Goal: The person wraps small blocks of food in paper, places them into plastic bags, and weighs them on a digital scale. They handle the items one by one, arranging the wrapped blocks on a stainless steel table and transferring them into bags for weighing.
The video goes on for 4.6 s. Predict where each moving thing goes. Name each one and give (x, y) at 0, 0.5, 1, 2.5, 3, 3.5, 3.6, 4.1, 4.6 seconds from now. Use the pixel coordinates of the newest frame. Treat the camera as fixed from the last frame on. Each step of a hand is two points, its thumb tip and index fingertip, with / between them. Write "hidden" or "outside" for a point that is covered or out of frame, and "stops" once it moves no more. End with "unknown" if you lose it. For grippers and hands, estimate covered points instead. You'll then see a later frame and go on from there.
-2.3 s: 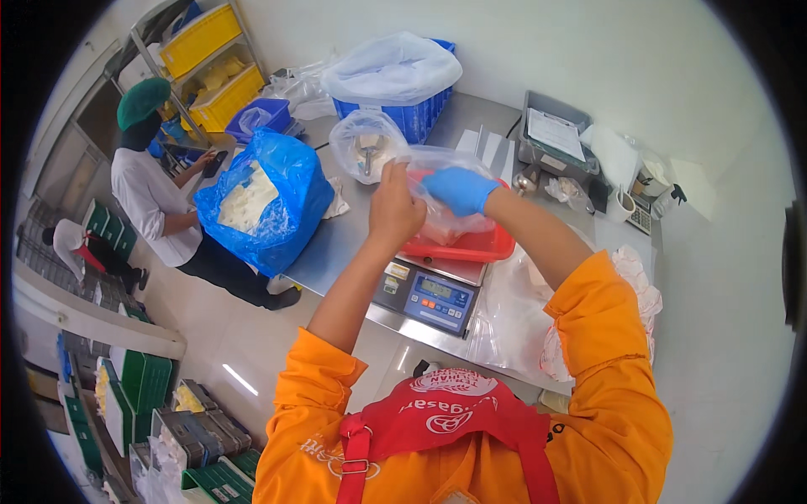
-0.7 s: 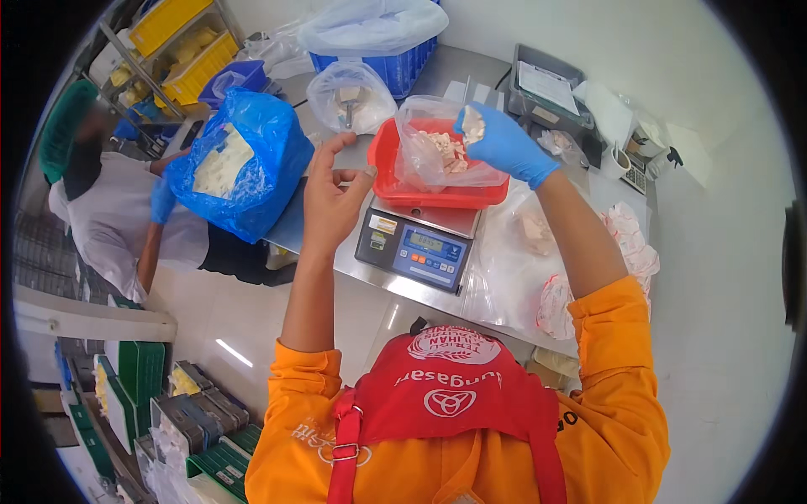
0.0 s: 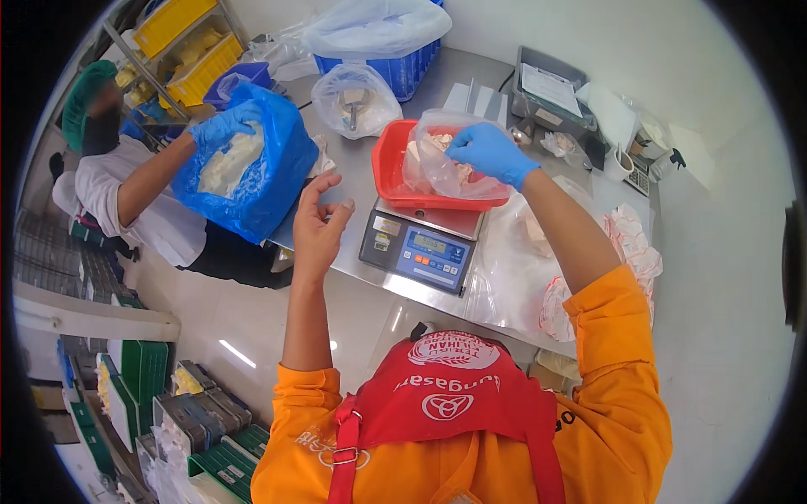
left hand: (348, 203)/(336, 177) (326, 254)/(320, 240) (335, 248)/(329, 233) (340, 270)/(338, 258) (349, 253)/(347, 242) (342, 261)/(340, 251) (342, 259)/(341, 249) (348, 259)/(346, 248) (472, 277)/(472, 260)
right hand: (453, 155)/(454, 154) (580, 201)/(582, 203) (557, 220)/(557, 218) (475, 163)/(472, 154) (483, 154)/(478, 149) (472, 170)/(461, 161) (473, 168)/(462, 163) (573, 198)/(570, 196) (578, 252)/(570, 234)

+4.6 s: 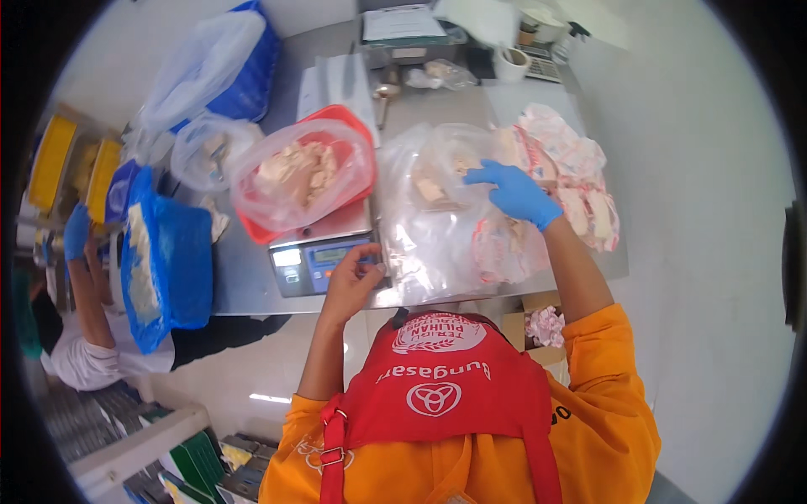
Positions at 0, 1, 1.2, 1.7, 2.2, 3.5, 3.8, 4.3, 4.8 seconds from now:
clear plastic bag filled with yeast blocks and pieces: (300, 174) (300, 174) (300, 174) (300, 174) (300, 174) (300, 174) (300, 174) (295, 156) (163, 273)
white and red paper wrapper: (507, 249) (525, 193) (515, 126) (477, 136) (554, 118) stops
left hand: (384, 269)/(379, 250) (483, 203)/(468, 197) (456, 160)/(445, 145) (426, 183)/(407, 151) (424, 245)/(406, 217) (400, 272)/(390, 251) (373, 271)/(364, 250) (251, 173)/(250, 160) (98, 342)/(90, 336)
right hand: (493, 185)/(475, 169) (582, 194)/(577, 186) (575, 115)/(565, 103) (522, 123)/(504, 114) (569, 160)/(575, 152) (484, 147)/(486, 133) (483, 130)/(481, 119) (323, 98)/(324, 99) (58, 193)/(56, 177)

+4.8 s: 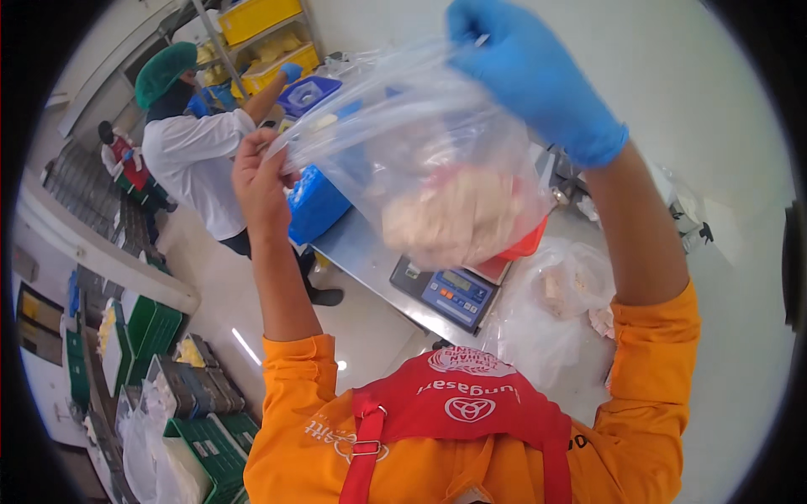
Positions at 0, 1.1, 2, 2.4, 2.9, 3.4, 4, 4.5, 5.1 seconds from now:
clear plastic bag filled with yeast blocks and pieces: (441, 176) (440, 283) (357, 291) (375, 291) (350, 232) (363, 262) (460, 317) (624, 226) (576, 213)
left hand: (273, 150)/(269, 138) (491, 324)/(520, 325) (352, 217)/(342, 211) (334, 183)/(340, 192) (331, 192)/(345, 197) (351, 240)/(359, 237) (449, 243)/(461, 231) (640, 172)/(635, 176) (596, 190)/(590, 170)
right hand: (458, 54)/(469, 47) (438, 116)/(469, 127) (397, 225)/(400, 223) (364, 266)/(354, 265) (341, 212)/(336, 180) (366, 219)/(363, 204) (466, 222)/(479, 205) (696, 360)/(700, 354) (663, 372)/(687, 355)

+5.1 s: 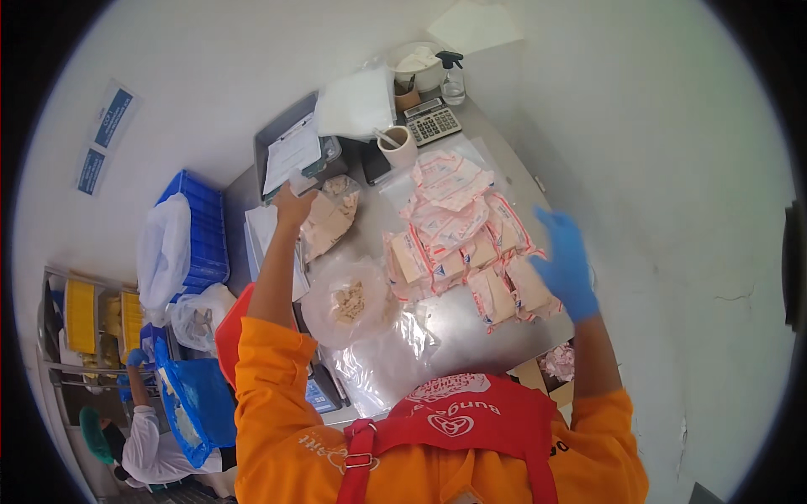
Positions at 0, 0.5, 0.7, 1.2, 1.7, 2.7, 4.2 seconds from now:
white and red paper wrapper: (448, 212) (433, 243) (419, 274) (495, 322) (588, 406) hidden hidden
clear plastic bag: hidden hidden (452, 185) (452, 185) (464, 175) (381, 186) (314, 475)
left hand: (309, 190)/(291, 182) (428, 297)/(447, 287) (424, 302)/(447, 303) (481, 308)/(504, 312) (449, 180)/(438, 174) (213, 158)/(255, 116) (308, 467)/(298, 462)
right hand: (534, 257)/(543, 213) (443, 293)/(447, 283) (434, 353)/(432, 347) (498, 326)/(493, 284) (600, 403)/(600, 401) (605, 248)/(614, 230) (331, 460)/(337, 469)

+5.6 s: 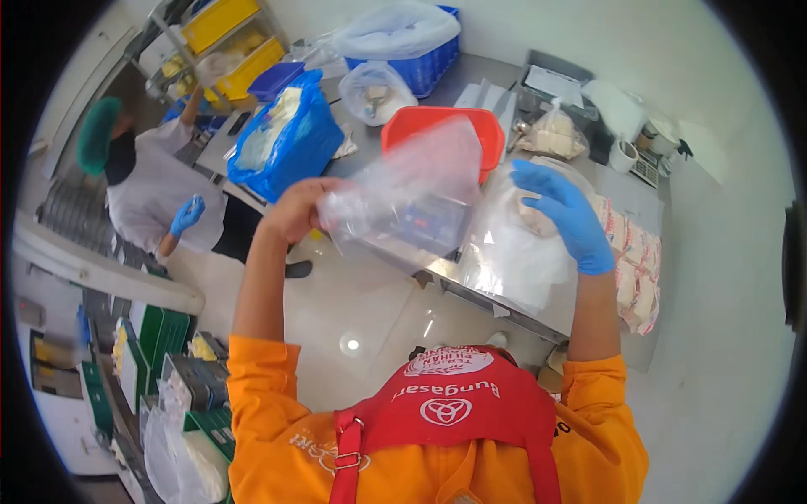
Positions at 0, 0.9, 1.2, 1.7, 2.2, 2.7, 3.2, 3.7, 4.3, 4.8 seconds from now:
clear plastic bag: (410, 202) (493, 131) (457, 149) (439, 161) (449, 159) stops
left hand: (331, 201)/(355, 191) (470, 180)/(496, 152) (430, 156)/(436, 119) (420, 171)/(425, 145) (412, 173)/(408, 155) (470, 311)/(460, 309) (410, 350)/(407, 352) (440, 325)/(436, 326) (431, 330)/(425, 333) (427, 341)/(427, 343)
right hand: (531, 203)/(519, 174) (466, 165)/(461, 146) (419, 168)/(413, 163) (429, 165)/(420, 157) (636, 178)/(644, 171) (628, 169)/(627, 155) (634, 184)/(633, 169) (642, 184)/(646, 169) (645, 188)/(645, 178) (641, 185)/(639, 174)

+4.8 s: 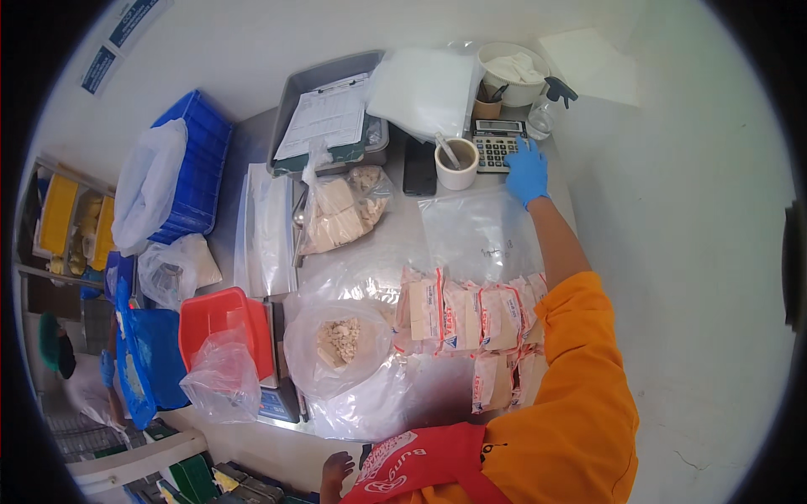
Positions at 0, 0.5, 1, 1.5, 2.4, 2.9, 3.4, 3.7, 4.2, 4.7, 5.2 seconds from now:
clear plastic bag: (222, 377) (222, 377) (222, 377) (222, 377) (222, 377) (222, 377) (222, 377) (226, 379) (206, 353) (194, 373) (197, 369)
beige yeast block: (492, 381) (492, 381) (492, 381) (492, 381) (491, 374) (444, 390) (411, 416) (297, 387) (213, 345) (214, 353) (214, 353)
white and red paper wrapper: (487, 382) (487, 382) (487, 382) (487, 382) (481, 376) (438, 401) (398, 433) (274, 409) (202, 357) (181, 392) (435, 425)
left hand: (344, 455)/(347, 452) (343, 451)/(344, 448) (337, 454)/(337, 451) (341, 442)/(345, 441) (411, 401)/(415, 383) (422, 402)/(419, 387) (343, 440)/(372, 422) (209, 386)/(197, 376) (205, 389)/(165, 355) (187, 393)/(155, 382) (311, 398)/(309, 381)
right hand: (513, 172)/(506, 154) (499, 164)/(492, 142) (493, 165)/(486, 148) (510, 237)/(507, 212) (449, 388)/(448, 388) (464, 395)/(472, 387) (443, 405)/(419, 388) (300, 385)/(275, 380) (188, 346)/(192, 336) (195, 372)/(198, 340) (470, 385)/(480, 366)

